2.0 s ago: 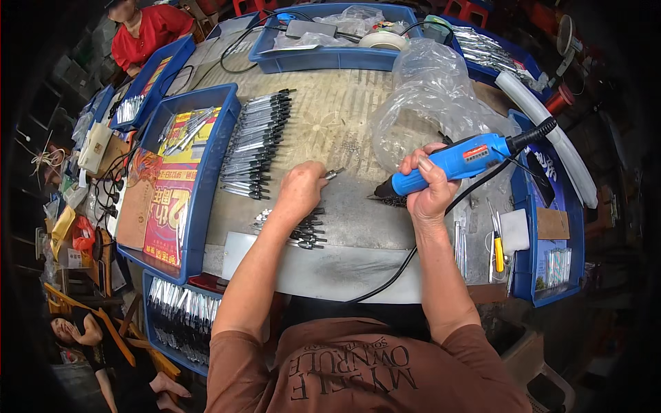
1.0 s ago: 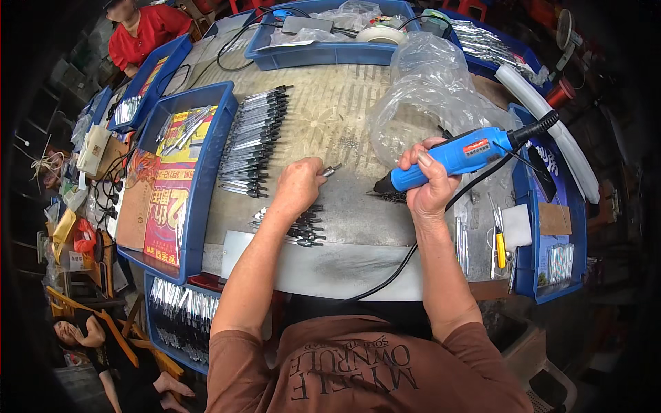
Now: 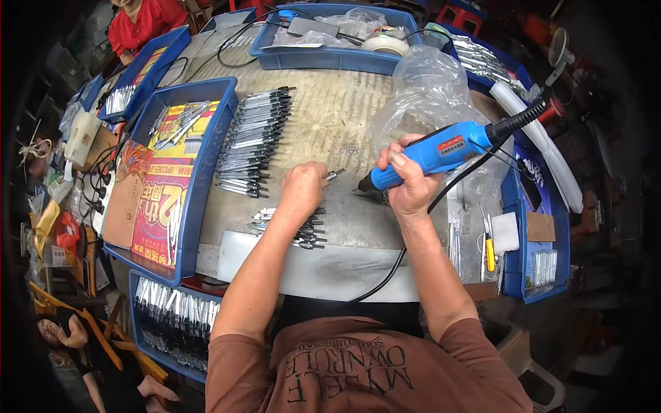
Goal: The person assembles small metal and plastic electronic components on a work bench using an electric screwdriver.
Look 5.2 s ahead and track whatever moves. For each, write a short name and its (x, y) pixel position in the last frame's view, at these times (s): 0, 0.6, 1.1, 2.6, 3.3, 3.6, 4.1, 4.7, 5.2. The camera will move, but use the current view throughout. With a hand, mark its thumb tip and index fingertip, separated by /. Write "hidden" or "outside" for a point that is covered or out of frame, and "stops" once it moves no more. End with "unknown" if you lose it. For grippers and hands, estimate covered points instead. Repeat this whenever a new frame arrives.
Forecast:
blue electric screwdriver: (432, 154) (393, 128) (392, 128) (399, 134) (412, 143) stops
metal component with black plastic tip: (329, 177) (331, 178) (332, 179) (332, 179) (340, 185) (339, 184) (332, 178) (335, 181) (336, 182)
left hand: (327, 181)/(320, 178) (328, 182)/(325, 178) (329, 182)/(325, 178) (325, 181)/(325, 178) (329, 188)/(331, 187) (330, 188)/(330, 187) (328, 183)/(322, 181) (330, 186)/(325, 183) (330, 186)/(326, 185)
right hand: (397, 154)/(406, 138) (356, 134)/(364, 121) (356, 135)/(365, 120) (350, 139)/(365, 119) (374, 146)/(387, 128) (373, 145)/(386, 127) (380, 142)/(391, 129) unknown

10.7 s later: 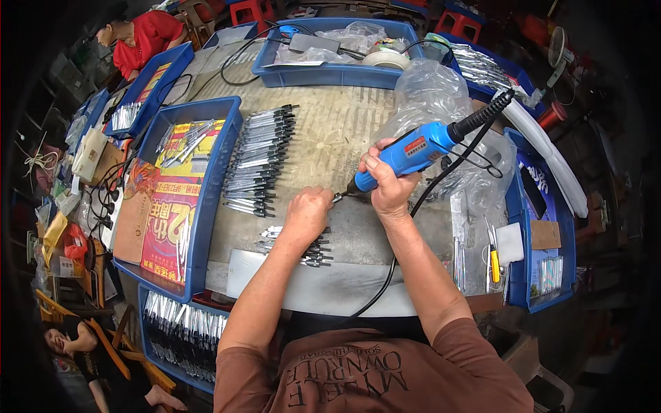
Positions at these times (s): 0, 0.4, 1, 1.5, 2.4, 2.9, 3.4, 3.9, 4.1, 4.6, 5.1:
metal component with black plastic tip: (336, 197) (334, 197) (329, 194) (331, 198) (346, 193) stops
left hand: (329, 203)/(324, 202) (330, 202)/(326, 201) (323, 200)/(318, 199) (326, 203)/(323, 203) (332, 201)/(337, 194) stops
right hand: (370, 158)/(380, 144) (368, 157)/(378, 143) (367, 157)/(377, 143) (367, 157)/(377, 141) (386, 150)/(392, 136) (386, 149)/(391, 134) (387, 146)/(392, 134) (386, 146)/(390, 134) (386, 146)/(390, 135) stops

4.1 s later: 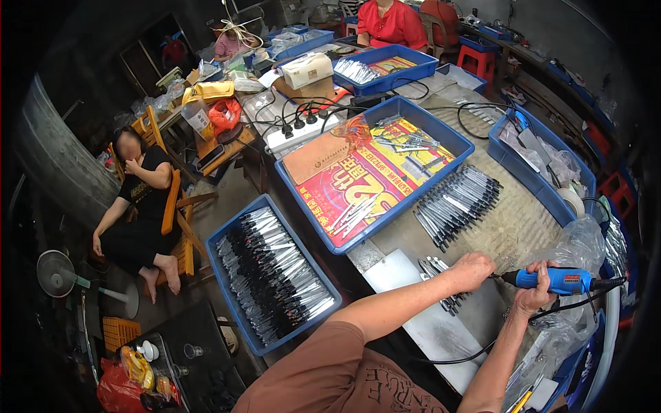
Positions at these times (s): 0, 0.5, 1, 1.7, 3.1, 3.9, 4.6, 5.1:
blue electric screwdriver: (553, 280) (553, 281) (554, 284) (552, 280) (549, 275) (547, 271) (528, 226) (553, 267)
right hand: (544, 264)/(550, 259) (542, 266)/(550, 259) (543, 268)/(551, 262) (538, 266)/(548, 260) (533, 262)/(541, 257) (530, 259)/(539, 253) (508, 229)/(515, 226) (534, 256)/(542, 251)

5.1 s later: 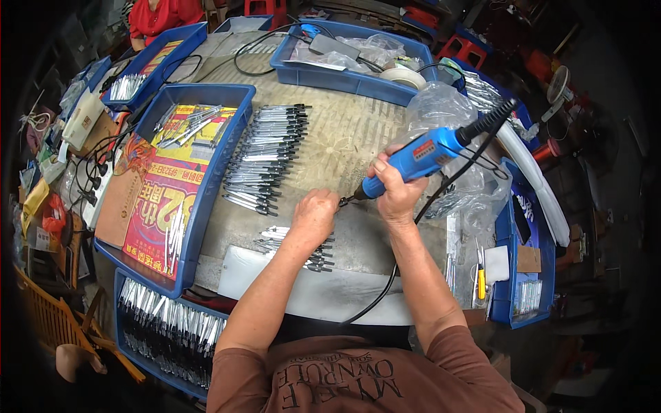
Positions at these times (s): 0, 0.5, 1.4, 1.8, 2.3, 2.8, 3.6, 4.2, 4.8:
blue electric screwdriver: (413, 160) (447, 188) (442, 186) (442, 187) (443, 187) (420, 170) (406, 163) (359, 134) (447, 198)
metal component with black plastic tip: (341, 202) (334, 192) (328, 198) (334, 202) (337, 202) (340, 204) (341, 205) (341, 205) (329, 196)
left hand: (335, 208)/(333, 204) (330, 198)/(333, 190) (323, 203)/(323, 197) (330, 206)/(329, 199) (331, 206)/(328, 202) (333, 208)/(331, 206) (335, 209)/(334, 208) (331, 208)/(335, 207) (322, 201)/(320, 195)
right hand: (380, 162)/(388, 151) (423, 182)/(429, 171) (418, 183)/(424, 171) (417, 183)/(423, 171) (418, 183)/(426, 171) (391, 171)/(398, 156) (376, 166)/(383, 152) (333, 151)/(342, 142) (412, 191)/(426, 176)

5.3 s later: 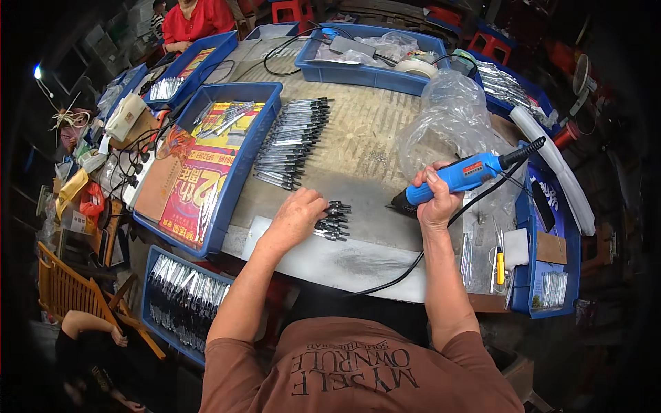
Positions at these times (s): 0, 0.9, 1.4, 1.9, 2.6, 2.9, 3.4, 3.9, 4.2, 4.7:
bunch of black-tipped metal components: (323, 221) (324, 212) (323, 213) (321, 218) (319, 219) (318, 221) (319, 219) (320, 193) (323, 176) (320, 188)
left hand: (322, 214)/(324, 205) (327, 224)/(329, 197) (328, 226)/(326, 196) (330, 234)/(322, 207) (326, 242)/(323, 215) (322, 238)/(320, 217) (318, 233)/(324, 218) (324, 211)/(326, 197) (340, 183)/(333, 172) (339, 193)/(329, 179)

